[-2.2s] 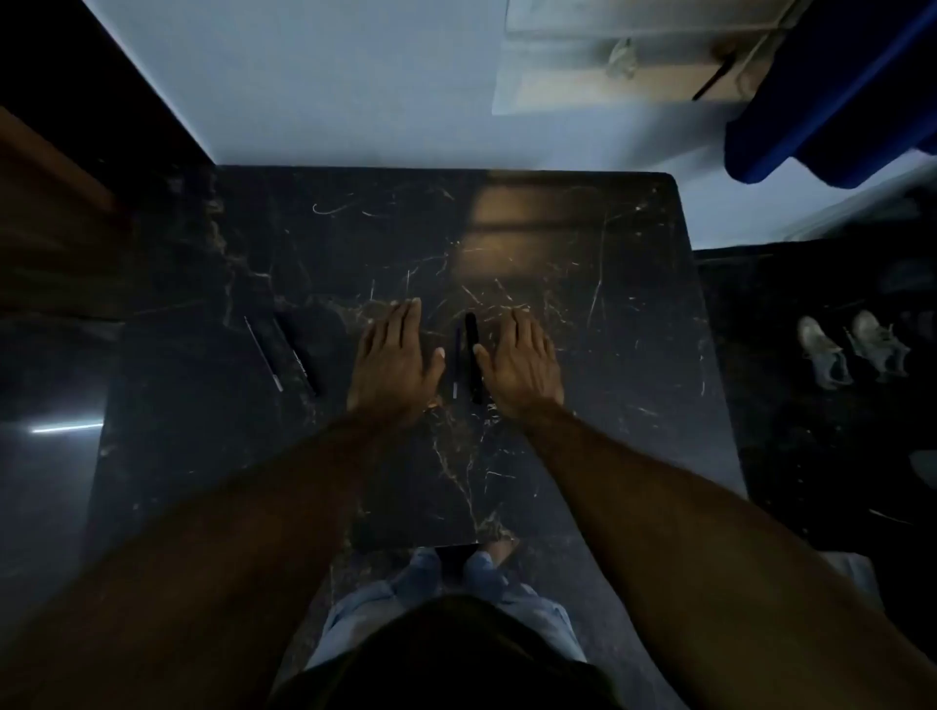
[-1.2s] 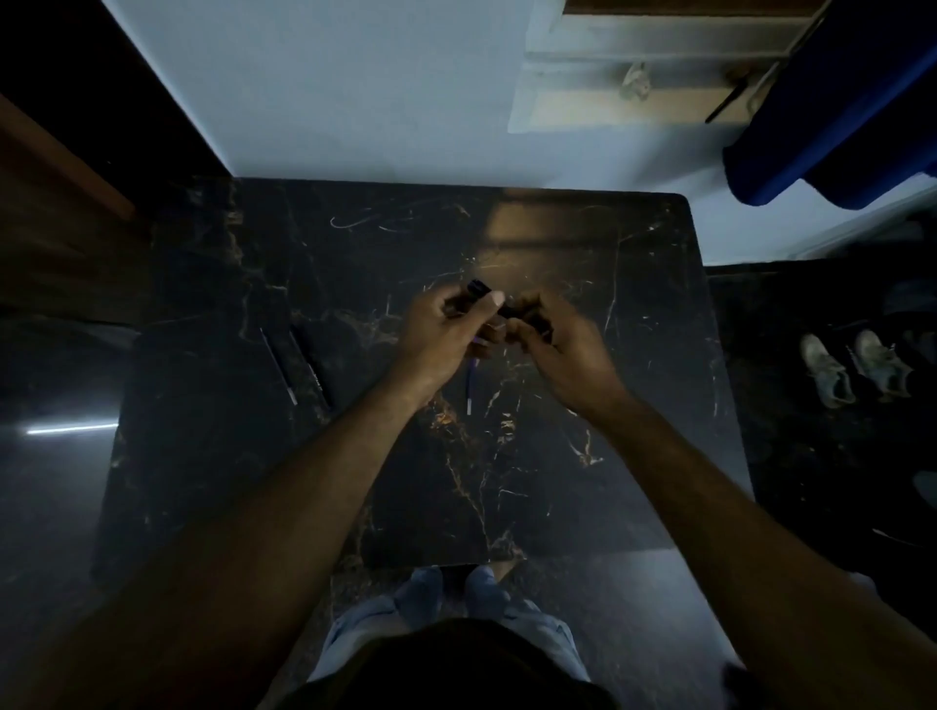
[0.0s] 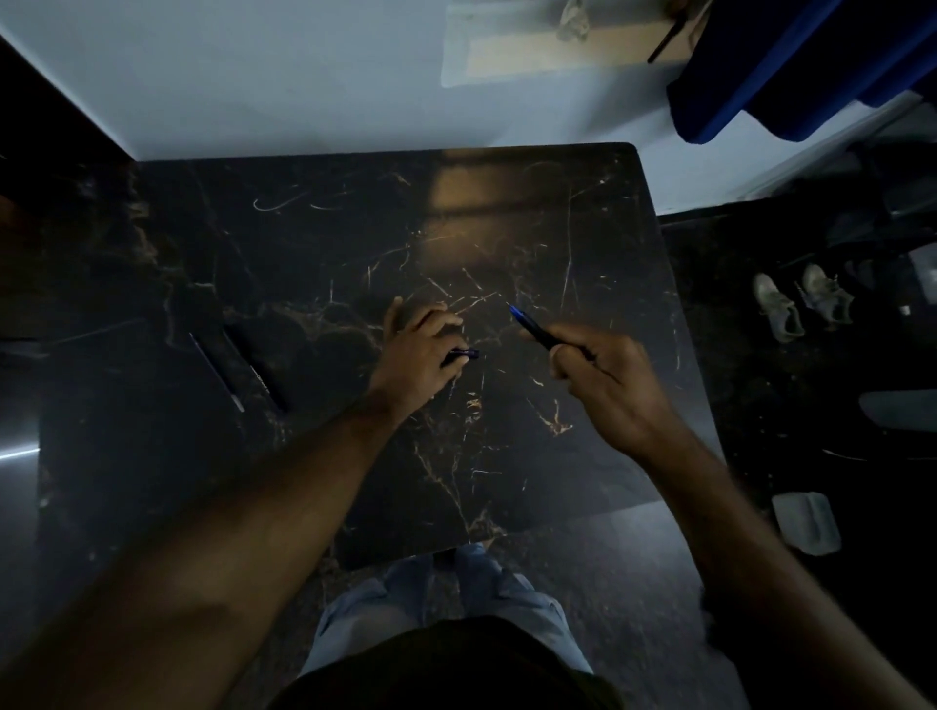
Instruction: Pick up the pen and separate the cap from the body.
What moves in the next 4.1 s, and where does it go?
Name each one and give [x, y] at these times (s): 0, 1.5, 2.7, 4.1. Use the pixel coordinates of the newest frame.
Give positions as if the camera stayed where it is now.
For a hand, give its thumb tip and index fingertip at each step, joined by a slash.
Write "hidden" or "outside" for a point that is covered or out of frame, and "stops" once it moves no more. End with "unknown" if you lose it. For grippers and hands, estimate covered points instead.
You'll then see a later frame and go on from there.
black pen barrel: [574, 350] [559, 332] [709, 275] [681, 224]
black pen grip with blue tip: [527, 322] [464, 307] [587, 261] [490, 203]
left hand: [459, 363]/[459, 350] [466, 315]/[475, 293] [603, 254]/[583, 254] [465, 134]/[499, 184]
right hand: [561, 341]/[541, 357] [544, 334]/[533, 335] [685, 274]/[674, 268] [619, 234]/[594, 222]

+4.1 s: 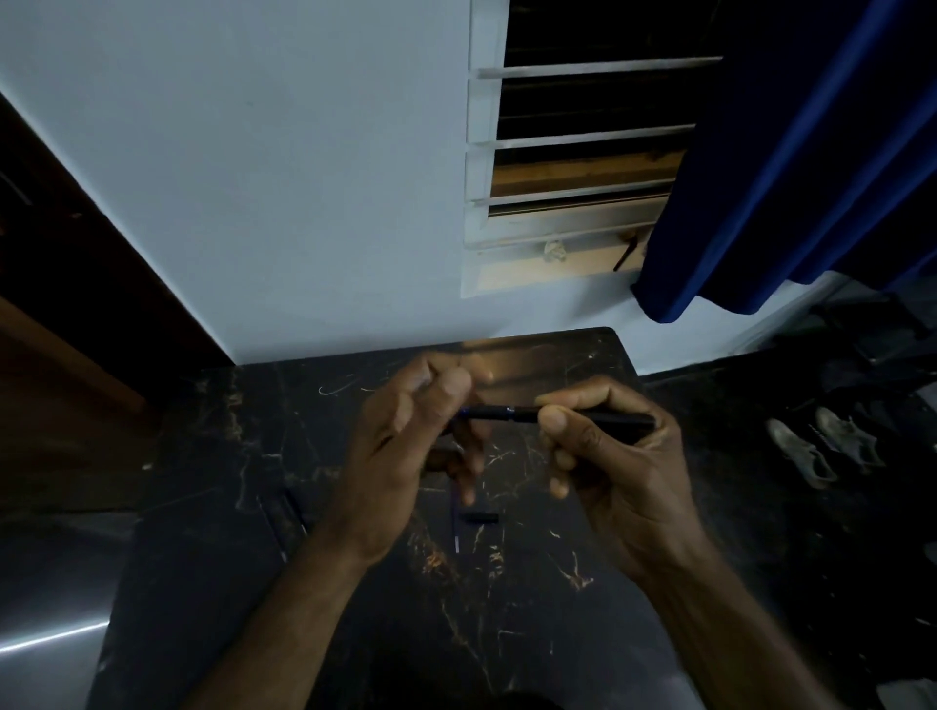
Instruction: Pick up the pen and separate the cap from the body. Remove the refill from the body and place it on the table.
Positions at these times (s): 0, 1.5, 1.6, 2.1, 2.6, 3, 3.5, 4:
black pen barrel: [583, 419] [623, 437] [636, 439] [670, 461] [685, 494] [680, 491] [677, 482] [669, 453]
black pen grip with blue tip: [480, 413] [480, 430] [441, 425] hidden hidden hidden hidden [583, 393]
blue ink refill: hidden [458, 393] [429, 400] [519, 503] [504, 510] [508, 510] [509, 509] [528, 493]
left hand: [465, 385]/[486, 401] [401, 385]/[412, 384] [378, 385]/[391, 390] [524, 463]/[512, 480] [509, 472]/[497, 483] [511, 474]/[499, 486] [516, 472]/[498, 488] [497, 416]/[514, 392]
right hand: [547, 427]/[540, 417] [591, 424]/[593, 436] [606, 423]/[608, 435] [643, 444]/[645, 456] [659, 477]/[656, 487] [654, 475]/[656, 485] [649, 466]/[651, 475] [642, 443]/[641, 450]

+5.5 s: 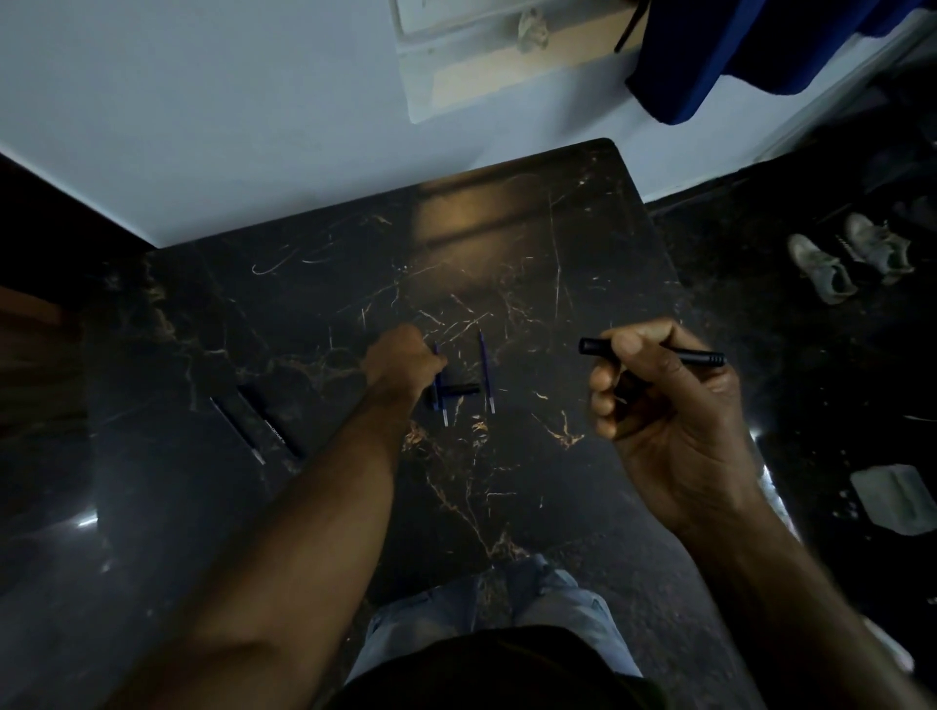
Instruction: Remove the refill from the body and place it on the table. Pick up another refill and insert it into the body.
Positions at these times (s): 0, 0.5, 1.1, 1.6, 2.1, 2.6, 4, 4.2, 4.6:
black pen barrel: [651, 353] [655, 365] [627, 314] [652, 317] [667, 313] [643, 300] [673, 319] [674, 300] [697, 270]
black pen grip with blue tip: [435, 392] [443, 395] [443, 395] [443, 395] [443, 395] hidden [421, 335] [407, 237] [413, 213]
blue ink refill: [441, 386] [444, 373] hidden hidden hidden hidden [622, 286] [624, 253] hidden
left hand: [445, 361]/[422, 362] [443, 335]/[426, 360] [363, 222]/[375, 237] [409, 245]/[420, 256] [403, 253]/[415, 266] [507, 289]/[510, 297] [425, 342]/[423, 340] [420, 252]/[416, 239] [437, 224]/[431, 206]
right hand: [617, 346]/[611, 353] [624, 358]/[616, 364] [586, 307]/[579, 298] [619, 312]/[605, 301] [633, 311]/[613, 301] [598, 296]/[590, 287] [640, 313]/[630, 310] [644, 295]/[622, 292] [657, 268]/[629, 260]

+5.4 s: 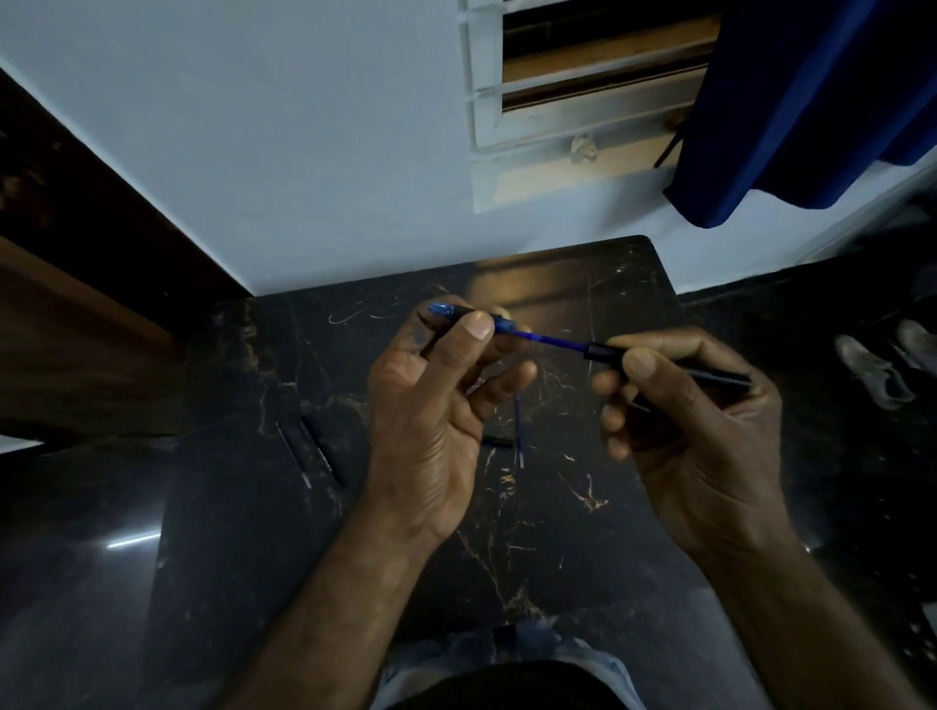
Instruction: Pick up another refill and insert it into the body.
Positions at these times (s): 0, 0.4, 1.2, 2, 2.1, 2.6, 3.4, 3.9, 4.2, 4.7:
black pen barrel: [668, 366] [635, 356] [565, 348] [571, 354] [569, 345] [572, 335] [568, 333] [557, 341] [563, 359] [666, 375]
black pen grip with blue tip: [471, 318] [497, 332] [453, 347] [462, 359] [463, 352] [465, 343] [460, 333] [455, 338] [471, 350] [583, 375]
left hand: [488, 330]/[478, 313] [521, 351]/[511, 327] [468, 359]/[461, 337] [475, 359]/[472, 342] [478, 357]/[474, 335] [480, 352]/[475, 325] [478, 340]/[477, 319] [469, 342]/[473, 330] [483, 356]/[487, 347] [494, 446]/[498, 414]
right hand: [632, 364]/[620, 354] [597, 353]/[586, 341] [556, 340]/[557, 344] [599, 303]/[595, 374] [604, 297]/[580, 336] [588, 325]/[574, 316] [578, 336]/[570, 309] [576, 321]/[586, 381] [580, 335]/[595, 406] [658, 379]/[648, 369]

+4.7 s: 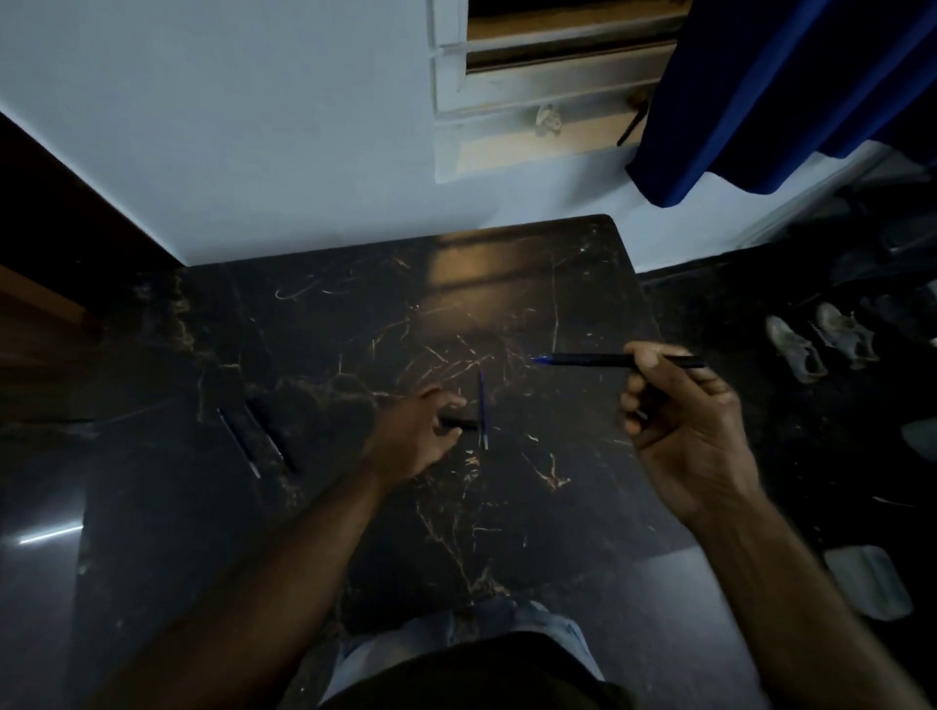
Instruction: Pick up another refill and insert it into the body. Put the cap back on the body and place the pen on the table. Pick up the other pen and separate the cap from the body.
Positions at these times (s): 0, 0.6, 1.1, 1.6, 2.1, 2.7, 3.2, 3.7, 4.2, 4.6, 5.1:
black pen barrel: [647, 360] [685, 369] [631, 342] [641, 323] [538, 419] stops
black pen cap with blue clip: [458, 422] [469, 394] [481, 373] [508, 329] [514, 392] [515, 382] stops
black pen grip with blue tip: [561, 359] [579, 384] [511, 365] hidden hidden hidden hidden hidden hidden hidden hidden
black pen barrel: [274, 445] [274, 445] [274, 445] [274, 445] [274, 445] [274, 445] [274, 445] [268, 436] [272, 390] [289, 393] [314, 451]
black pen cap with blue clip: [252, 413] [252, 413] [252, 413] [252, 413] [252, 413] [252, 413] [252, 413] [245, 413] [226, 360] [240, 368] [269, 421]
left hand: [459, 429]/[464, 397] [467, 406]/[461, 389] [469, 382]/[471, 357] [494, 340]/[494, 313] [425, 457]/[436, 444] [232, 480]/[248, 470] [155, 454]/[169, 443] [155, 424]/[176, 418] [226, 359]/[224, 356] [241, 367]/[245, 369] [273, 417]/[263, 430]
right hand: [636, 363]/[626, 353] [678, 365]/[660, 362] [643, 337]/[625, 329] [633, 329]/[613, 321] [544, 419]/[546, 425] [525, 425]/[542, 420] [348, 384]/[351, 387] [252, 428]/[271, 412] [252, 375]/[249, 380] [255, 378]/[263, 393] [292, 445]/[279, 437]

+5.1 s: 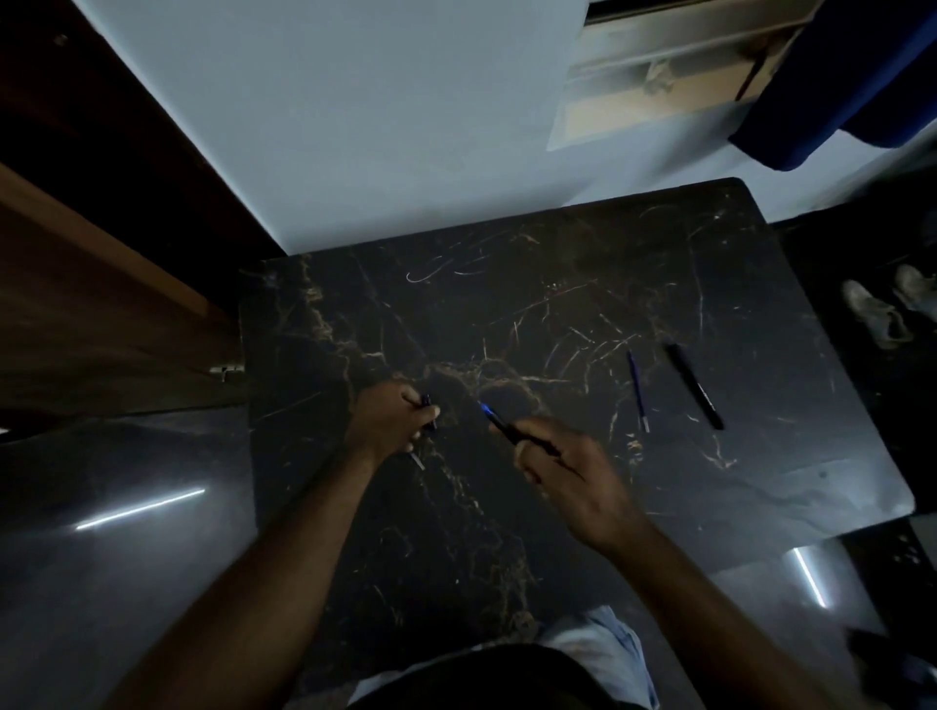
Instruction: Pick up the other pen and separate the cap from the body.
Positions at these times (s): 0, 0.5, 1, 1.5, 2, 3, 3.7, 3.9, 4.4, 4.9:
black pen barrel: [536, 444] [562, 454] [596, 436] [626, 415] [627, 379] [633, 414] [648, 411] [638, 413] [602, 413] [638, 404]
black pen grip with blue tip: [493, 417] [495, 426] [503, 405] [532, 406] [524, 386] [538, 412] [460, 403] [507, 414] [514, 403] [384, 397]
blue ink refill: hidden hidden hidden hidden hidden hidden [539, 408] [565, 413] [573, 405] [581, 397]
left hand: [432, 406]/[423, 420] [423, 400]/[410, 410] [504, 418]/[505, 397] [529, 381]/[516, 432] [515, 343]/[520, 416] [565, 416]/[559, 401] [468, 399]/[481, 410] [513, 422]/[513, 402] [509, 412]/[512, 397] [387, 390]/[390, 391]
right hand: [527, 439]/[501, 431] [537, 452]/[538, 444] [564, 431]/[555, 428] [599, 403]/[596, 421] [602, 380]/[595, 379] [608, 415]/[592, 406] [629, 406]/[616, 410] [615, 402]/[607, 411] [596, 414]/[552, 403] [636, 402]/[596, 394]

